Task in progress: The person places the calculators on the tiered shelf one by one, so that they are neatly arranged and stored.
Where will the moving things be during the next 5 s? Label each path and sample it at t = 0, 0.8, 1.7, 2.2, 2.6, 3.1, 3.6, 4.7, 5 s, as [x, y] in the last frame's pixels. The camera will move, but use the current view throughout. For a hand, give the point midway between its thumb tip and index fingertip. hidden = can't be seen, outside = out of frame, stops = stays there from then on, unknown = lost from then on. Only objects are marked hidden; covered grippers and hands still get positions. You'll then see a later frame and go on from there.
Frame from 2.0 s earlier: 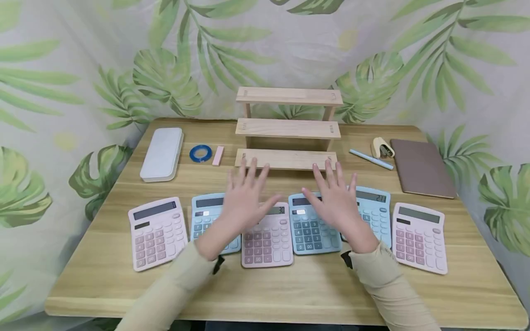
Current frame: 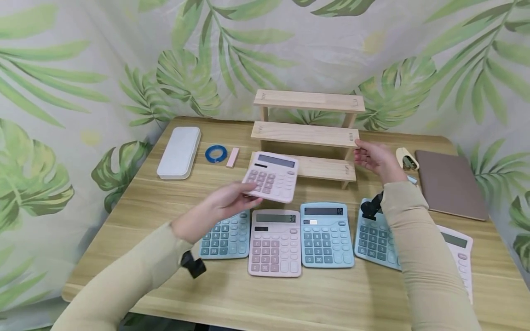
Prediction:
pink calculator: [272, 177] [280, 161] stops
blue calculator: [225, 232] [225, 232] [226, 225] [212, 223] [226, 200] [323, 175] [331, 164] [329, 160] [329, 160]
left hand: [248, 183] [260, 170] [202, 234] [190, 228] [202, 207] [298, 182] [307, 173] [309, 193] [247, 210]

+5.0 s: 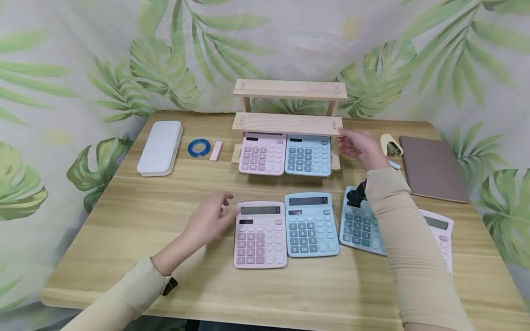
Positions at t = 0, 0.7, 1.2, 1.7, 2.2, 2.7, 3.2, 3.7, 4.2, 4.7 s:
pink calculator: [260, 234] [244, 210] [269, 130] [271, 118] [271, 120] [265, 116] stops
blue calculator: [311, 224] [311, 224] [311, 224] [311, 224] [311, 224] [311, 224] [312, 225] [310, 177] [319, 125] [322, 121]
left hand: [230, 205] [224, 186] [243, 120] [247, 113] [243, 113] [259, 140] [285, 209] [284, 158] [289, 110] [288, 111]

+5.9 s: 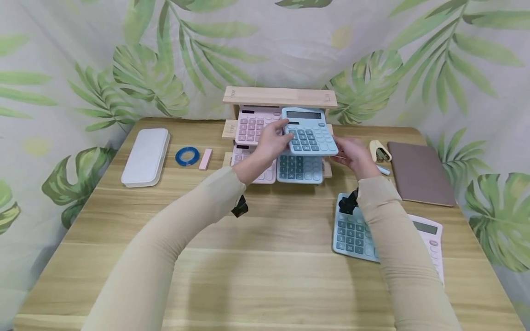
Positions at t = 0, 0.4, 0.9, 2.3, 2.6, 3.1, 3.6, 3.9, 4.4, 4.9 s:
blue calculator: [355, 229] [355, 229] [355, 229] [355, 229] [355, 229] [358, 225] [326, 183] [290, 120] [260, 95] [258, 94]
left hand: [280, 127] [279, 125] [288, 138] [217, 120] [219, 131] [217, 131] [218, 132] [218, 133] stops
right hand: [319, 137] [319, 138] [319, 139] [318, 139] [323, 152] [354, 201] [329, 158] [299, 100] [261, 72] [259, 70]

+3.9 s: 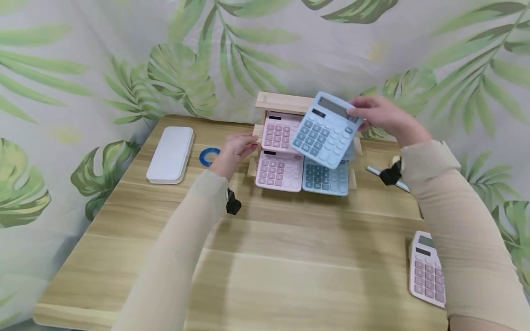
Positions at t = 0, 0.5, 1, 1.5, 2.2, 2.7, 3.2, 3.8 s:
blue calculator: [327, 130] [296, 103] [292, 102] stops
pink calculator: [430, 270] [430, 270] [430, 270] [430, 270] [441, 276] [425, 252] [382, 152] [346, 110]
right hand: [335, 111] [297, 80] [294, 78] [369, 164] [437, 244] [432, 223] [382, 127] [345, 88]

